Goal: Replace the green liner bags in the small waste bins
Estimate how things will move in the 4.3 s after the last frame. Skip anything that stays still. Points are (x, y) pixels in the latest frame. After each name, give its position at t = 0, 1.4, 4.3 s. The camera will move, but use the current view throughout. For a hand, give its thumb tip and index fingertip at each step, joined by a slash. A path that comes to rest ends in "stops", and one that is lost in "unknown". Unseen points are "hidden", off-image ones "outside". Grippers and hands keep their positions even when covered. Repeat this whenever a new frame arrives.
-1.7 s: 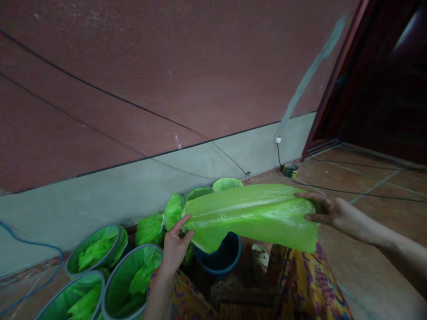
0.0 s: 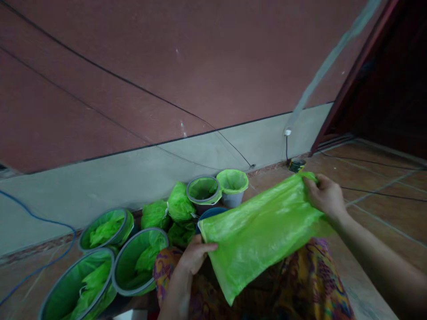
green plastic liner bag: (257, 233) (255, 228) (224, 237)
left hand: (218, 245)/(220, 234) (184, 232)/(184, 233) unknown
right hand: (303, 179)/(306, 188) (307, 209)/(305, 213) (242, 219)/(240, 223)

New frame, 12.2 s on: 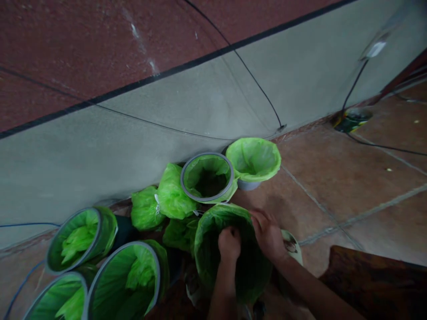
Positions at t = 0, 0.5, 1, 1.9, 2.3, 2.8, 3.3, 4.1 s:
green plastic liner bag: (234, 253) (234, 254) (234, 254) (240, 259) (244, 248) stops
blue waste bin: (234, 256) (234, 256) (234, 256) (240, 261) (244, 251) stops
grey bin rim ring: (207, 177) (207, 177) (207, 177) (207, 177) (207, 177) (207, 177) (207, 178) (223, 203)
left hand: (235, 232)/(237, 232) (222, 223)/(221, 224) unknown
right hand: (251, 220)/(248, 214) (240, 214)/(235, 209) (239, 209)/(237, 206) (242, 214)/(240, 214) (253, 204)/(250, 201) (238, 207)/(237, 207) (227, 179)/(235, 177) (258, 195)/(258, 195)

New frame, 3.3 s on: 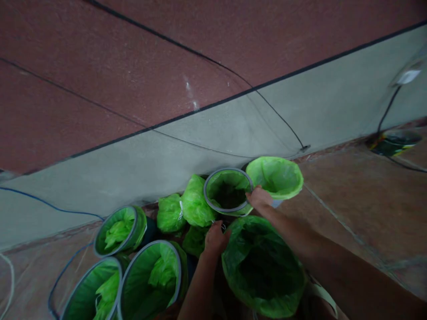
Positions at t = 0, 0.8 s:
grey bin rim ring: (229, 190) (244, 214)
left hand: (229, 232)/(222, 222) (196, 217)/(202, 219)
right hand: (248, 192)/(255, 192) (278, 210)/(279, 211)

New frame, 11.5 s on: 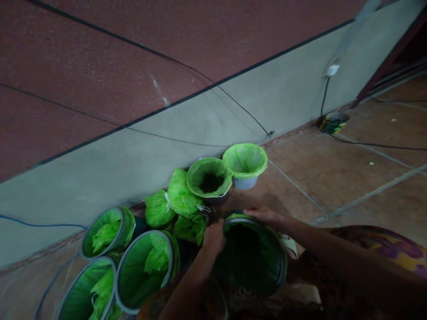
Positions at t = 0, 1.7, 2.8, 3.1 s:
blue waste bin: (250, 252) (247, 243) stops

